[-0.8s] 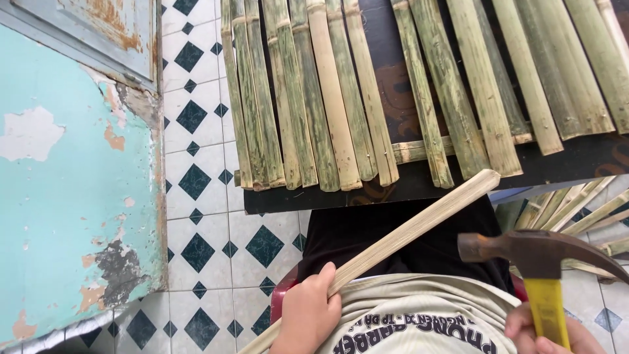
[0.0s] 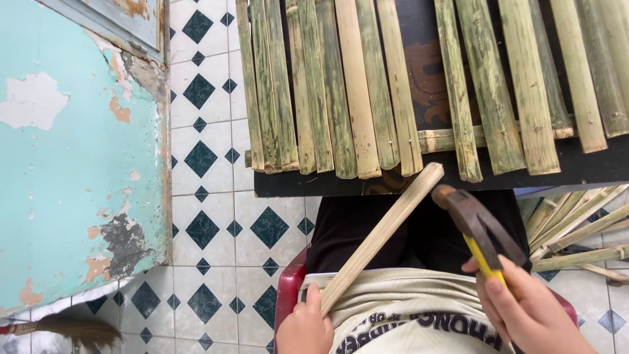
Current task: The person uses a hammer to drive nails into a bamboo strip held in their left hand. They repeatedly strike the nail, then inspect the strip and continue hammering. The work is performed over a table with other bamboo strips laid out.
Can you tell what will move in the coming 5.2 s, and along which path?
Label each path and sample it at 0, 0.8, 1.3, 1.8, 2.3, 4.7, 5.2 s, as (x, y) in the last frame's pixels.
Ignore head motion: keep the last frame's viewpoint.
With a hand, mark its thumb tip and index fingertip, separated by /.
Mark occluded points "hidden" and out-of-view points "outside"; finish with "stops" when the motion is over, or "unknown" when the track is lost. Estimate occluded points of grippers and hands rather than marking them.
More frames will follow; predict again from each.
claw hammer with yellow and black handle: (489, 267) (471, 256) (468, 253) (470, 255) (439, 116) (471, 81) (471, 81)
long pale bamboo strip: (346, 275) (343, 280) (344, 267) (334, 261) (332, 258) (360, 241) (375, 246)
left hand: (320, 317)/(312, 290) (331, 310)/(316, 285) (374, 267)/(350, 258) (386, 222)/(374, 208) (391, 221)/(377, 208) (399, 227)/(396, 204) (410, 230)/(404, 207)
right hand: (484, 279)/(460, 273) (474, 263)/(448, 262) (472, 259)/(445, 265) (464, 268)/(449, 271) (436, 138)/(457, 130) unknown

